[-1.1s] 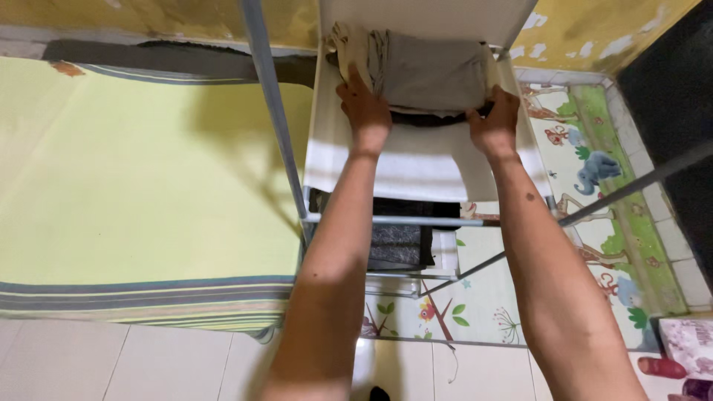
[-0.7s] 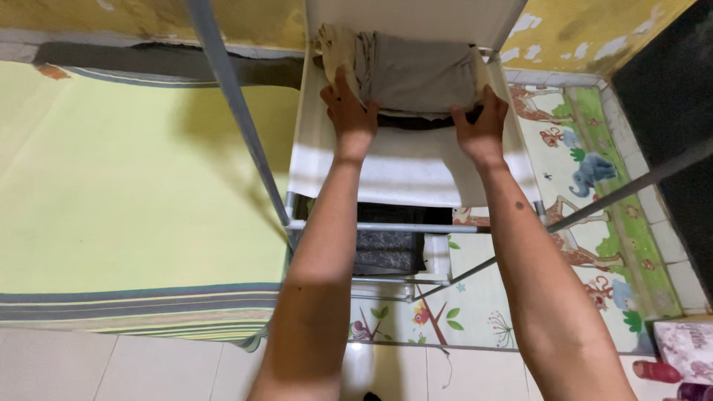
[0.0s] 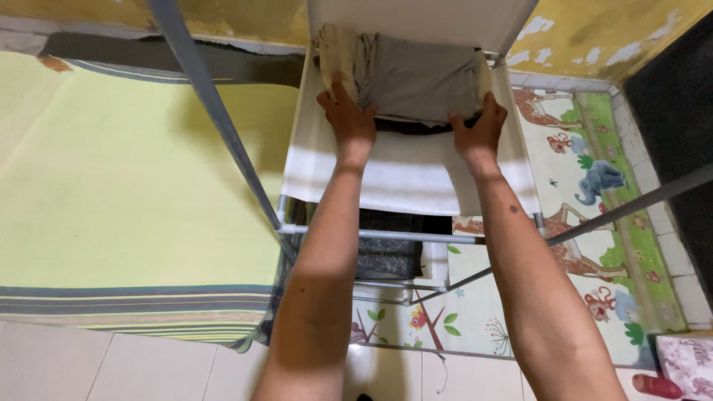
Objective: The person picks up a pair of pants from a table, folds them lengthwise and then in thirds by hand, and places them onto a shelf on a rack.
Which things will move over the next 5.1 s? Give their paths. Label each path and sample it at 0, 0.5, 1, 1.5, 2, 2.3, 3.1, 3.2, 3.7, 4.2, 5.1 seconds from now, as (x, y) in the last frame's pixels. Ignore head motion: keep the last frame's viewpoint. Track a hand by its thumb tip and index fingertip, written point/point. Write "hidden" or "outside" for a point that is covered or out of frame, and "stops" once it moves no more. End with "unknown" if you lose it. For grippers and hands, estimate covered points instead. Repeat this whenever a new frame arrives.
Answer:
left hand: (374, 108)/(334, 71) (372, 110)/(332, 75) (369, 109)/(332, 75) (370, 104)/(328, 74) (401, 110)/(398, 82) (390, 115)/(378, 79) (334, 266)/(331, 240) (312, 288)/(308, 262) (222, 345)/(216, 314) (141, 329)/(145, 299) (46, 322)/(50, 292)
right hand: (452, 114)/(490, 93) (451, 116)/(489, 95) (451, 116)/(489, 92) (449, 111)/(483, 88) (424, 109)/(432, 82) (438, 109)/(450, 80) (505, 240)/(479, 223) (500, 256)/(475, 240) (372, 304)/(377, 282) (291, 315)/(300, 297) (192, 286)/(203, 275)

